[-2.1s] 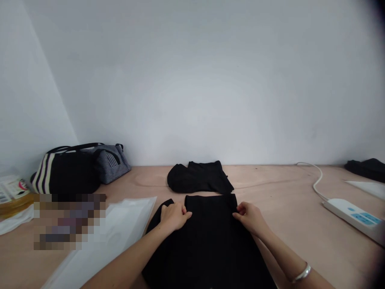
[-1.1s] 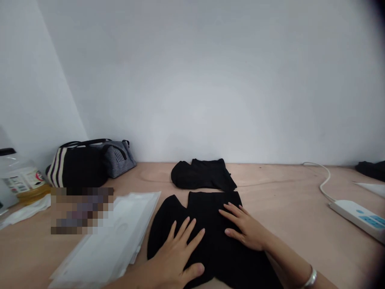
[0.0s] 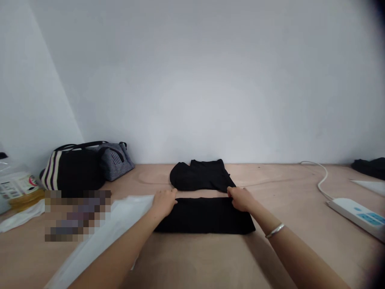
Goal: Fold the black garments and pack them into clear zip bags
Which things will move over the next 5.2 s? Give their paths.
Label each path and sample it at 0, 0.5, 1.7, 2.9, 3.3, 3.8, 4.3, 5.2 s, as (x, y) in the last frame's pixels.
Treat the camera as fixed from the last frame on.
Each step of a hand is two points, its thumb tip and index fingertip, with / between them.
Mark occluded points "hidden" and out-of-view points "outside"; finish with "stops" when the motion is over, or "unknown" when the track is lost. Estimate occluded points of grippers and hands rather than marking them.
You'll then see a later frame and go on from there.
black fabric balaclava: (203, 216) (204, 216) (223, 215) (203, 210) (210, 215) (205, 215) (208, 218) (223, 223)
left hand: (176, 199)/(176, 196) (196, 217)/(191, 202) (217, 218)/(216, 201) (198, 249)/(177, 215) (199, 230)/(207, 212) (197, 234)/(199, 212) (192, 224)/(195, 212) (173, 219)/(169, 214)
right hand: (237, 198)/(230, 196) (218, 223)/(216, 206) (240, 211)/(243, 197) (194, 228)/(189, 203) (216, 237)/(213, 212) (222, 233)/(212, 220) (225, 220)/(217, 210) (218, 218)/(223, 210)

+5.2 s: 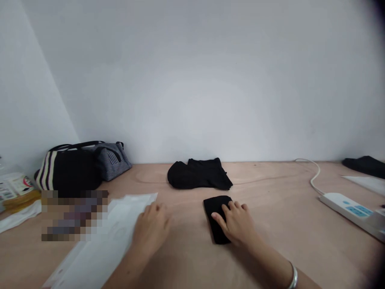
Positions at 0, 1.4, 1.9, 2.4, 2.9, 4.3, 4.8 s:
black fabric balaclava: (219, 218) (217, 219) (218, 221) (218, 224) (211, 226) (203, 230) (203, 225)
frosted zip bag with logo: (101, 240) (183, 225) (183, 224) (181, 222) (180, 219) (197, 210) (199, 210)
left hand: (171, 216)/(166, 211) (199, 213)/(201, 218) (198, 210)/(201, 216) (201, 209)/(204, 215) (200, 209)/(200, 215) (202, 242)/(209, 220) (197, 229)/(204, 219)
right hand: (214, 214)/(219, 206) (210, 218)/(204, 209) (204, 224)/(202, 207) (203, 225)/(198, 212) (214, 261)/(200, 233) (214, 248)/(205, 219) (216, 237)/(208, 219)

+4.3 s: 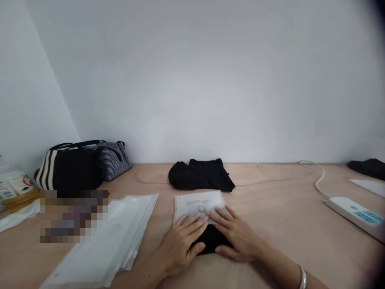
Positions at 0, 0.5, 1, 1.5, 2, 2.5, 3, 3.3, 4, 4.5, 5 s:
black fabric balaclava: (206, 235) (206, 229) (204, 219) (205, 215) (204, 214) (203, 213) (211, 214) (213, 215) (279, 217) stops
frosted zip bag with logo: (200, 214) (201, 214) (202, 214) (204, 213) (205, 213) (203, 212) (211, 214) (213, 214) (282, 217) stops
black fabric balaclava: (202, 174) (202, 174) (202, 174) (202, 174) (202, 174) (202, 174) (202, 174) (202, 174) (202, 174) (201, 175) (200, 193)
left hand: (205, 248)/(211, 225) (198, 233)/(206, 223) (191, 231)/(205, 228) (193, 230)/(198, 217) (174, 232)/(184, 228) (176, 228)/(178, 235) (179, 226)/(179, 207) (181, 226)/(180, 212) (185, 226)/(183, 212) (190, 190)/(190, 187) (178, 217)/(182, 212)
right hand: (217, 254)/(207, 224) (219, 242)/(210, 223) (222, 227)/(215, 224) (233, 220)/(225, 216) (191, 238)/(193, 232) (220, 229)/(224, 238) (208, 227)/(202, 215) (203, 228)/(197, 210) (249, 202)/(250, 191) (222, 190)/(219, 191) (236, 217)/(227, 207)

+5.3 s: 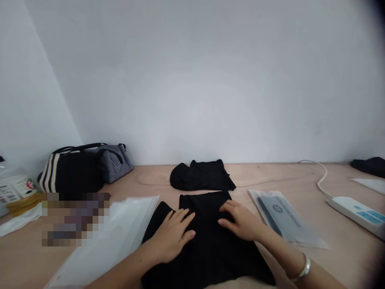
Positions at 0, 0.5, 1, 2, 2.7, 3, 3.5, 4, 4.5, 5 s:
black fabric balaclava: (206, 238) (208, 241) (204, 247) (205, 220) (209, 220) (209, 218) (222, 219) (209, 218) (206, 216) (208, 223)
left hand: (193, 235)/(196, 220) (200, 249)/(202, 223) unknown
right hand: (224, 227)/(221, 214) (226, 244)/(221, 220) outside (217, 224)/(217, 208) (184, 228)/(188, 209) (202, 216)/(202, 202) (243, 219)/(244, 202) (217, 199)/(219, 186) (196, 234)/(195, 217) (215, 245)/(211, 218)

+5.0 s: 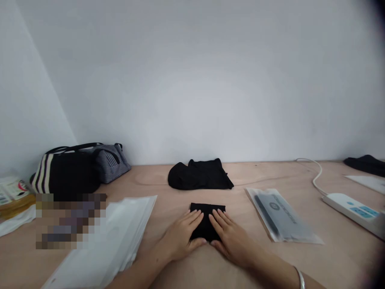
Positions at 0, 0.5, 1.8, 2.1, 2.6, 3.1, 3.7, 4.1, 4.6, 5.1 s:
black fabric balaclava: (206, 222) (203, 227) (219, 215) (219, 215) (222, 210) (220, 224) (213, 236) (216, 249) (206, 236) (204, 230)
frosted zip bag with logo: (94, 243) (94, 243) (103, 234) (157, 225) (186, 230) (186, 230) (184, 227) (195, 220) (199, 218) (202, 217)
left hand: (206, 242)/(206, 214) (190, 220)/(192, 206) (137, 206)/(135, 214) (175, 203)/(174, 209) (201, 219)/(204, 224) (200, 218)/(203, 225) (207, 220)/(210, 223) (208, 253)/(214, 234) (206, 262)/(214, 230) (198, 255)/(207, 230)
right hand: (213, 243)/(209, 216) (218, 217)/(212, 208) (216, 239)/(213, 211) (217, 236)/(211, 210) (221, 224)/(216, 206) (212, 229)/(204, 213) (213, 219)/(211, 217) (237, 282)/(216, 239) (218, 254)/(212, 228) (223, 244)/(214, 232)

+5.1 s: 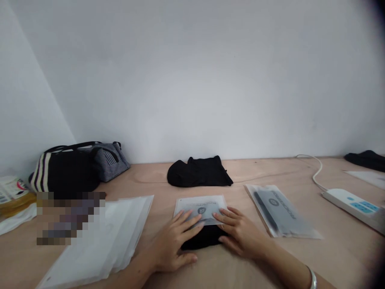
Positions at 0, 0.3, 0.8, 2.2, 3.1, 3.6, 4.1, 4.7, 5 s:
black fabric balaclava: (203, 228) (202, 226) (201, 220) (203, 215) (204, 222) (215, 221) (219, 218) (279, 205) (279, 202)
frosted zip bag with logo: (200, 214) (200, 214) (200, 216) (203, 213) (204, 221) (215, 221) (220, 218) (280, 206) (281, 202)
left hand: (196, 253)/(206, 228) (191, 237)/(203, 229) (189, 237)/(203, 232) (171, 234)/(175, 242) (203, 219)/(200, 204) (187, 206)/(181, 193) (182, 203)/(175, 196) (185, 206)/(180, 198) (190, 209)/(183, 199)
right hand: (222, 241)/(213, 229) (221, 240)/(213, 232) (223, 235)/(215, 230) (192, 238)/(196, 243) (206, 229)/(199, 207) (206, 227)/(208, 207) (206, 235)/(190, 219) (253, 197)/(245, 186) (258, 197)/(250, 188)

